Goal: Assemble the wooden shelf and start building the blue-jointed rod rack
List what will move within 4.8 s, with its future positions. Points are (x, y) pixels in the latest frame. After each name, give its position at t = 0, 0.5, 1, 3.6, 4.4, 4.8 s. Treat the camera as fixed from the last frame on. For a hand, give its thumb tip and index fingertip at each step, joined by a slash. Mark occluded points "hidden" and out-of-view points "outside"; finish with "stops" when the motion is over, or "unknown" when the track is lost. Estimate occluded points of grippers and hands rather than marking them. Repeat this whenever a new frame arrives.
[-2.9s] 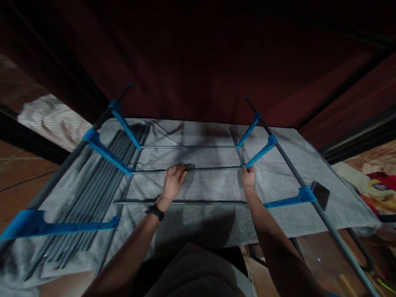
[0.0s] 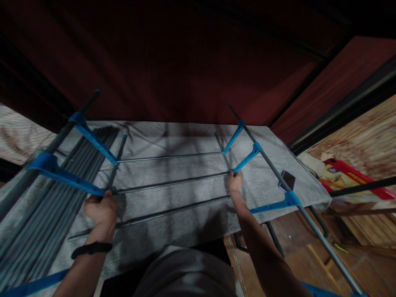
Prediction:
gray metal rod: (161, 214) (161, 214) (161, 214) (161, 214) (160, 214) (180, 206)

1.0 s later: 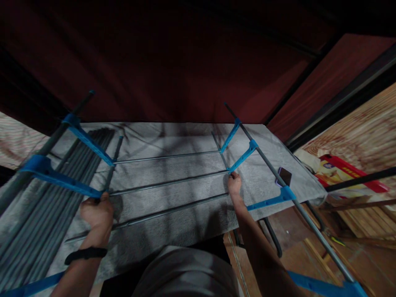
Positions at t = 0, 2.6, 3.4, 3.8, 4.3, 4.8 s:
gray metal rod: (158, 214) (158, 214) (158, 213) (177, 204) (171, 202) (176, 197)
left hand: (110, 194)/(104, 202) (138, 172)/(125, 163) (181, 212)/(189, 208) (172, 208)/(177, 208) (156, 206)/(158, 205) (163, 202)/(163, 200)
right hand: (231, 177)/(229, 172) (217, 170)/(219, 160) (211, 204)/(208, 201) (221, 200)/(220, 196) (216, 196)/(216, 192) (222, 194)/(221, 191)

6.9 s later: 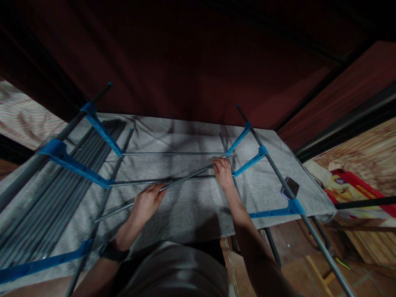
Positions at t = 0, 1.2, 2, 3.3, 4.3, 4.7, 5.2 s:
metal rod rack with blue joints: (179, 179) (179, 179) (179, 179) (176, 181) (180, 198) (179, 199) (175, 200)
gray metal rod: (170, 186) (171, 189) (187, 173) (217, 165) (228, 170) (228, 174) (223, 189)
left hand: (165, 191)/(166, 187) (159, 194)/(162, 192) (142, 185)/(146, 181) (110, 182)/(109, 183) (103, 203)/(102, 202) (98, 209)/(96, 208) (103, 219)/(96, 218)
right hand: (215, 167)/(211, 163) (209, 187)/(203, 182) (214, 178)/(210, 176) (230, 185)/(230, 178) (242, 193)/(240, 188) (240, 194)/(238, 188) (235, 204)/(233, 196)

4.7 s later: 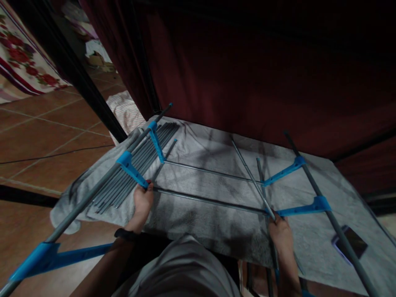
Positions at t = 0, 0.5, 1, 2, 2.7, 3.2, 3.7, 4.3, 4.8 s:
gray metal rod: (261, 192) (254, 207) (216, 194) (193, 173) (204, 171) (204, 171) (193, 176) (207, 169) (209, 139)
left hand: (152, 185)/(151, 184) (156, 193)/(152, 191) (214, 198)/(220, 191) (204, 177)/(205, 175) (215, 174)/(214, 172) (216, 174)/(215, 172) (211, 181)/(212, 179) (207, 175)/(205, 183) (217, 140)/(214, 128)
right hand: (273, 219)/(271, 213) (266, 227)/(264, 218) (240, 209)/(234, 203) (265, 190)/(275, 187) (267, 183)/(270, 177) (267, 184)/(270, 177) (248, 191)/(249, 179) (248, 187)/(243, 181) (240, 182)/(238, 169)

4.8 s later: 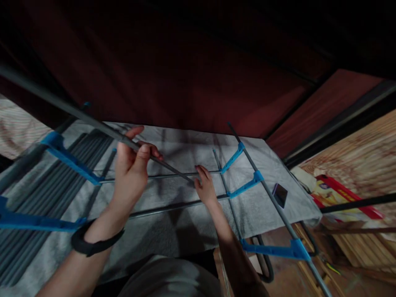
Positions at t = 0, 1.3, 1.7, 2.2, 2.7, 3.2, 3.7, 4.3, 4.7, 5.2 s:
gray metal rod: (139, 148) (165, 182) (166, 179) (166, 177) stops
left hand: (150, 147)/(144, 134) (185, 181)/(196, 173) (193, 175)/(197, 170) (193, 174)/(198, 169) (194, 173)/(198, 170) (195, 172)/(198, 170) (195, 174)/(199, 172) (195, 174)/(198, 171) (193, 174)/(197, 172) (119, 193)/(123, 189)
right hand: (198, 180)/(194, 168) (227, 174)/(231, 168) (225, 172)/(226, 165) (225, 172)/(225, 165) (226, 172)/(225, 165) (226, 172)/(225, 166) (226, 171)/(225, 167) (220, 177)/(226, 167) (201, 177)/(196, 170) (201, 174)/(195, 170)

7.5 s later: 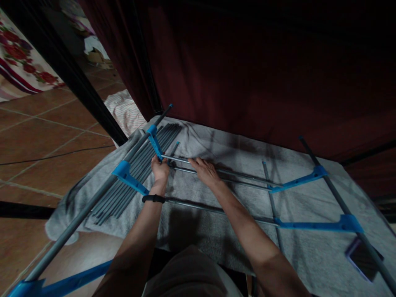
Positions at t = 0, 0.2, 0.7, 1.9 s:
right hand: (198, 169)/(188, 162) (198, 170)/(188, 164) (198, 170)/(188, 164) (231, 174)/(230, 173)

